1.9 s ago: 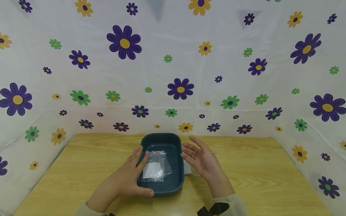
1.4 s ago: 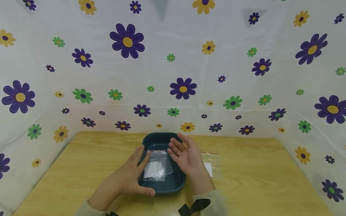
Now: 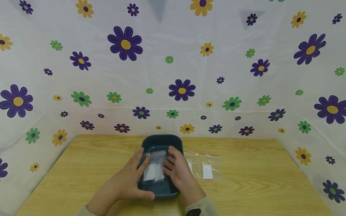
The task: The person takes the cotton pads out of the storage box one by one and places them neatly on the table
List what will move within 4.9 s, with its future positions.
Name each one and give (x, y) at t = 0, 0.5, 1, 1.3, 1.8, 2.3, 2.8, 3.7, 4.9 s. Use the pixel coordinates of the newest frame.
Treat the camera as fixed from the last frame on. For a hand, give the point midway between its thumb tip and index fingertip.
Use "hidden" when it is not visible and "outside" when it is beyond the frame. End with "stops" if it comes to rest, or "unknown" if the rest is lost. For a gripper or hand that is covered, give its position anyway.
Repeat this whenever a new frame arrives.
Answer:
clear zip bag with white cotton pad: (154, 166) (152, 165) (153, 163) (164, 156) (176, 154) (184, 165) (186, 165) (198, 156) (215, 154)
right hand: (164, 146) (151, 152) (152, 153) (162, 146) (174, 142) (180, 151) (186, 152) (199, 144) (214, 141)

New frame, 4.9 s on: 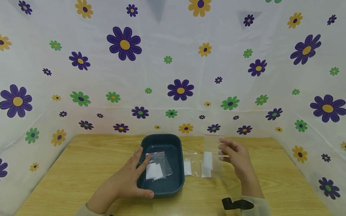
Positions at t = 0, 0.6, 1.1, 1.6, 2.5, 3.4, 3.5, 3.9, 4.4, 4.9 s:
clear zip bag with white cotton pad: (214, 153) (219, 154) (222, 156) (225, 158) (230, 162) (230, 165) stops
right hand: (213, 140) (217, 142) (219, 143) (222, 144) (226, 148) (229, 151) (229, 151) (229, 151) (224, 148) (212, 144)

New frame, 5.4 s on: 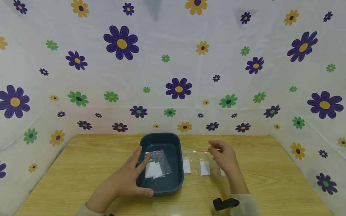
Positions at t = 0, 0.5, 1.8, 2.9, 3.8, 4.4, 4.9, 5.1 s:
right hand: (201, 142) (194, 143) (179, 146) (173, 135) (159, 141) (157, 142) (159, 143) (160, 143)

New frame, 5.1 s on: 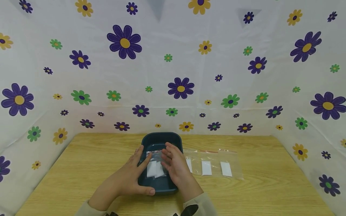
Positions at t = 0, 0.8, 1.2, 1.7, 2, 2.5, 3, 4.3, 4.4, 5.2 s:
clear zip bag with white cotton pad: (160, 164) (160, 164) (158, 163) (156, 162) (156, 159) (164, 151) (169, 150) (181, 151) (182, 151) (194, 147)
right hand: (162, 142) (164, 144) (162, 144) (151, 151) (153, 149) (163, 142) (170, 138) (180, 140) (182, 139) (193, 136)

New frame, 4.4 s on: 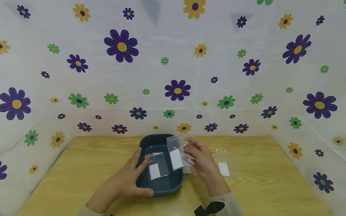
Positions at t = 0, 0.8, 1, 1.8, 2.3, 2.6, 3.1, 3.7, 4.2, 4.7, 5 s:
clear zip bag with white cotton pad: (180, 152) (192, 148) (193, 147) (205, 148) (216, 148) (225, 146) (231, 148) (239, 149) (242, 152) (244, 154) (243, 155)
right hand: (179, 140) (190, 137) (191, 136) (203, 136) (213, 137) (221, 136) (228, 137) (235, 137) (237, 140) stops

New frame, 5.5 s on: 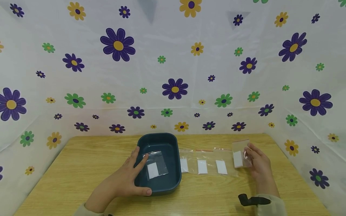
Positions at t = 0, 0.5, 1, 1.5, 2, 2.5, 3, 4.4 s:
clear zip bag with white cotton pad: (242, 154) (245, 158) (246, 160) (247, 162) stops
right hand: (237, 142) (238, 144) (239, 147) (243, 150) (240, 151) (233, 143) (206, 137) (162, 138)

